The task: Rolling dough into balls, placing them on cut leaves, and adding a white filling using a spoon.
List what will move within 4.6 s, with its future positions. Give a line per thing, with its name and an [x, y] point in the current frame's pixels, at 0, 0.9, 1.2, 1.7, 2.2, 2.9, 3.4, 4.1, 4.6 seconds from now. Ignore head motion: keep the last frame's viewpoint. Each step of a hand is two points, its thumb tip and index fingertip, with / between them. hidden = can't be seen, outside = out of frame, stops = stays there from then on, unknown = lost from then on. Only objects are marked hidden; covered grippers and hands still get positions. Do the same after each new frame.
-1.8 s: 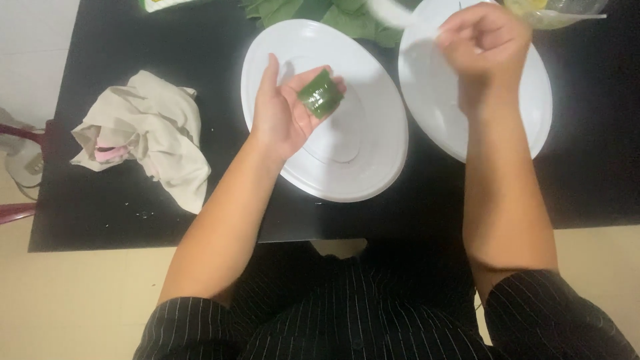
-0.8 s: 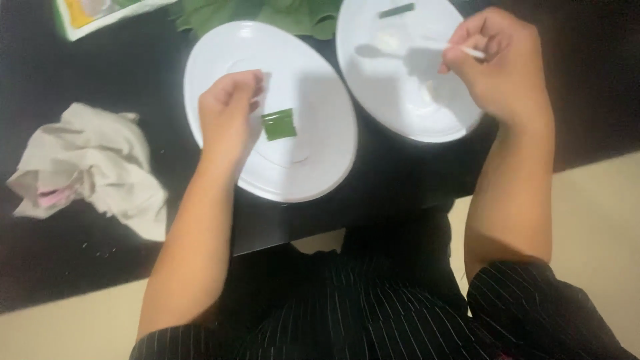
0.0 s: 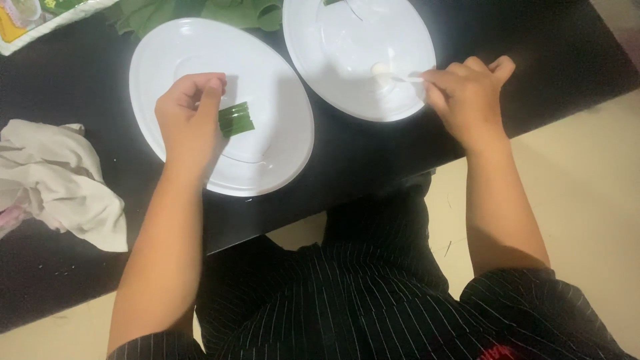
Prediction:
white plastic spoon: [418, 80] [412, 81] [409, 82] [410, 72] [403, 72] [399, 75] [405, 81] [213, 101] [213, 98]
small white dough ball: hidden hidden hidden hidden hidden hidden hidden [181, 111] [196, 117]
left hand: [215, 84]/[227, 85] [213, 84]/[226, 83] [214, 84]/[227, 82] [215, 85]/[228, 84] [215, 86]/[228, 84] [218, 83]/[234, 90] [216, 84]/[233, 85] [126, 94]/[185, 59] [148, 91]/[184, 62]
right hand: [427, 82]/[416, 80] [433, 78]/[442, 101] [418, 77]/[430, 99] [422, 66]/[421, 89] [411, 66]/[411, 83] [404, 70]/[415, 93] [417, 71]/[412, 94] [230, 94]/[242, 98] [233, 98]/[241, 99]

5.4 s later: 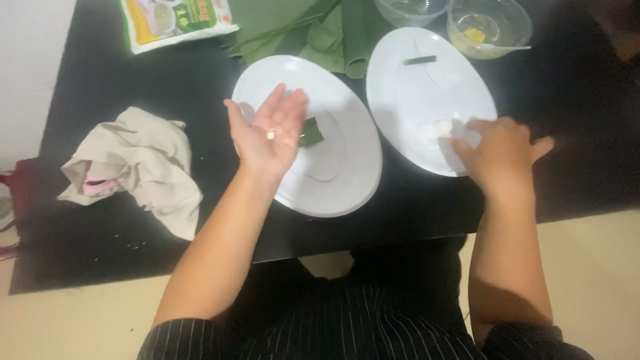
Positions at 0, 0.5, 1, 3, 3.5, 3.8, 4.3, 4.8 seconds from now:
white plastic spoon: [470, 134] [456, 144] stops
left hand: [224, 100]/[284, 87] [242, 181]/[242, 107] [274, 183]/[251, 122] [295, 125]/[328, 117] [289, 117]/[308, 121] [292, 119]/[321, 112] [301, 168]/[340, 126] [288, 118]/[320, 106]
right hand: [450, 138]/[463, 133] [262, 177]/[240, 116] [270, 163]/[252, 117] [293, 124]/[288, 83] [307, 111]/[297, 77] [334, 114]/[322, 92] [303, 131]/[282, 91] [301, 129]/[291, 81]

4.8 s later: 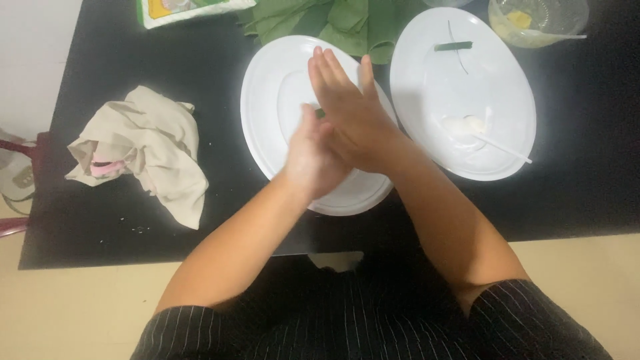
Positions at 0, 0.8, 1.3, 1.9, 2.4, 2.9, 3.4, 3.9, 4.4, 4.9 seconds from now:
small square of green banana leaf: [320, 114] [320, 114] [320, 114] [320, 114] [319, 127] [320, 128] [333, 122] [339, 122] [322, 106] [306, 97]
white plastic spoon: [489, 141] [489, 141] [489, 141] [489, 141] [489, 141] [489, 141] [489, 141] [489, 141] [492, 138] [487, 111]
small white dough ball: hidden [303, 117] [314, 125] [322, 122] [324, 123] [325, 124] [334, 121] [333, 120] [313, 105] [304, 95]
left hand: [306, 104]/[341, 92] [254, 93]/[314, 71] [256, 87]/[331, 73] [278, 76]/[282, 70] [315, 137]/[315, 94] [315, 136]/[317, 97] [318, 118]/[315, 86] [314, 110]/[330, 106] [288, 96]/[301, 93] [277, 89]/[293, 86]
right hand: [319, 117]/[311, 63] [316, 118]/[313, 107] [313, 124]/[315, 127] [325, 122]/[322, 118] [328, 136]/[329, 101] [333, 109]/[324, 97] [334, 100]/[336, 106] [365, 73]/[367, 81] [485, 146]/[501, 136] [481, 117]/[484, 111]

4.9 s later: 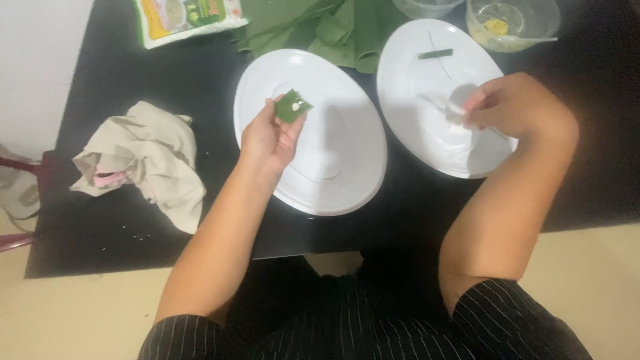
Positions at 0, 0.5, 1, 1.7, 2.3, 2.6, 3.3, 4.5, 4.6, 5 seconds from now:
small square of green banana leaf: [292, 106] [291, 108] [286, 101] [295, 95] [302, 98] [302, 98] [302, 97] [306, 105] stops
white plastic spoon: [465, 114] [330, 110] [310, 110] [311, 109] [316, 116] [320, 115] [328, 106] [333, 103] stops
left hand: [268, 101]/[283, 98] [269, 103]/[287, 96] [258, 98]/[281, 93] [238, 90]/[288, 81] [244, 91]/[298, 81] [270, 91]/[299, 84] [291, 100]/[298, 84] [296, 106]/[304, 91] [301, 110]/[305, 94] [296, 111]/[301, 96]
right hand: [463, 121]/[466, 115] [337, 112]/[324, 103] [324, 122]/[311, 110] [325, 122]/[314, 109] [326, 124]/[314, 112] [331, 117]/[316, 108] [339, 109]/[320, 101] [355, 103]/[344, 101] [359, 102]/[353, 104] [354, 101]/[349, 102]

